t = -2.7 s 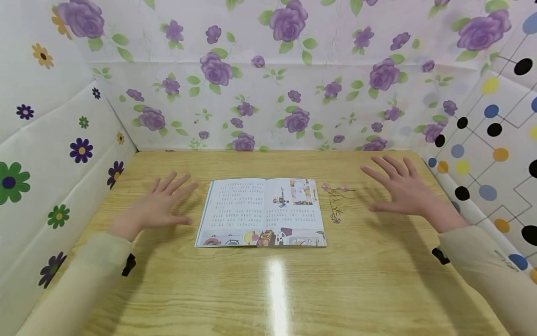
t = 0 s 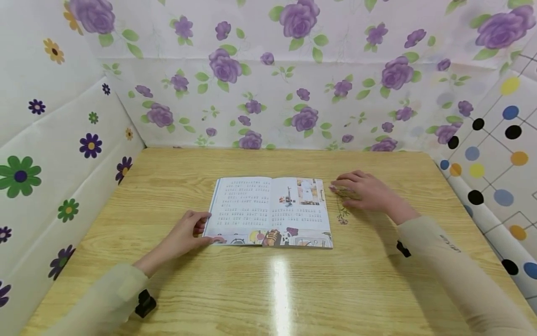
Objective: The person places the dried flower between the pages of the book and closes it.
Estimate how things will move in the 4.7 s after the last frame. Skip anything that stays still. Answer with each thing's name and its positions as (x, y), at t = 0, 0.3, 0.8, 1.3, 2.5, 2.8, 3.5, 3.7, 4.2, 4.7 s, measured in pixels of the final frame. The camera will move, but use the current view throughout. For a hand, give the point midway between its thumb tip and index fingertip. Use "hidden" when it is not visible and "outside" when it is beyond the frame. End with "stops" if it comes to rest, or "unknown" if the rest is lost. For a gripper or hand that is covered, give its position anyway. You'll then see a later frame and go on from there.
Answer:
dried flower sprig: (342, 214) (342, 214) (342, 214) (342, 214) (341, 213) (336, 211) (335, 208) (334, 207) (337, 201) (338, 194)
right hand: (333, 192) (332, 193) (332, 194) (333, 193) (335, 194) (335, 194) (338, 193) (339, 193) (347, 188) (348, 182)

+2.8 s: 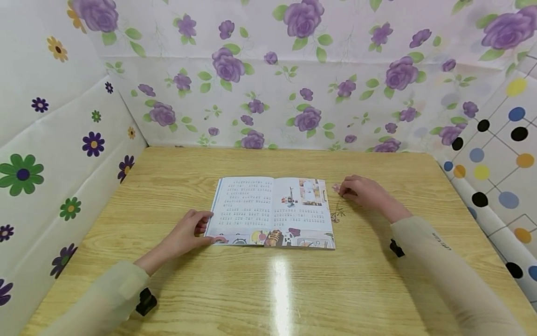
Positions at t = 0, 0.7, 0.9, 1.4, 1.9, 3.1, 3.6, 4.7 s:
dried flower sprig: (338, 212) (337, 208) (337, 208) (340, 202) (341, 195) (314, 190) (298, 199) (289, 207)
right hand: (337, 195) (340, 194) (341, 194) (350, 189) (351, 182) (326, 176) (310, 183) (299, 194)

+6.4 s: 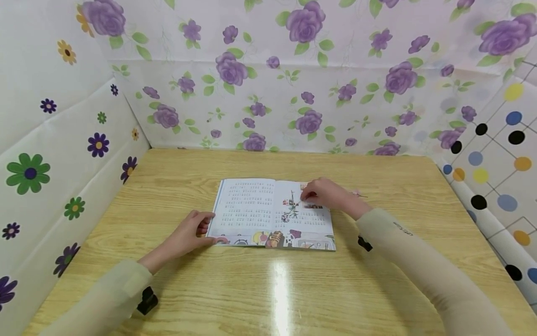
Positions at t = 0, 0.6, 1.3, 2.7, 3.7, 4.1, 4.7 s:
right hand: (299, 200) (296, 197) (296, 198) (297, 196) (297, 217) (296, 233) (298, 239)

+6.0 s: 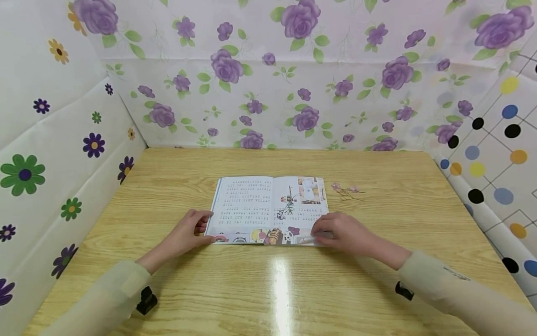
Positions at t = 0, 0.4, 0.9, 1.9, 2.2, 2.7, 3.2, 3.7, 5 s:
right hand: (309, 236) (315, 226) (317, 214) (316, 187) (313, 179) (304, 163) (279, 153) (246, 154) (222, 177)

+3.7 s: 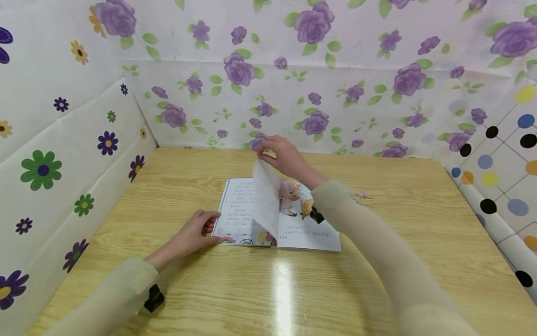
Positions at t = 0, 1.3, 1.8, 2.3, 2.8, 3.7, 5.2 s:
right hand: (256, 157) (231, 178) (231, 183) (232, 185) (232, 184) (237, 187) (304, 164)

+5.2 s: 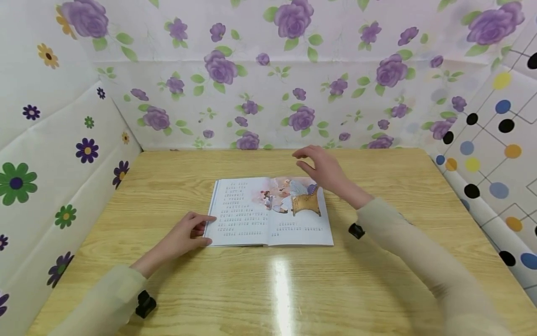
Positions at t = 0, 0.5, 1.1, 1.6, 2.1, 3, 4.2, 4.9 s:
right hand: (291, 160) (328, 175) (352, 190) (355, 198) (355, 199) (354, 199) (355, 201) (341, 184)

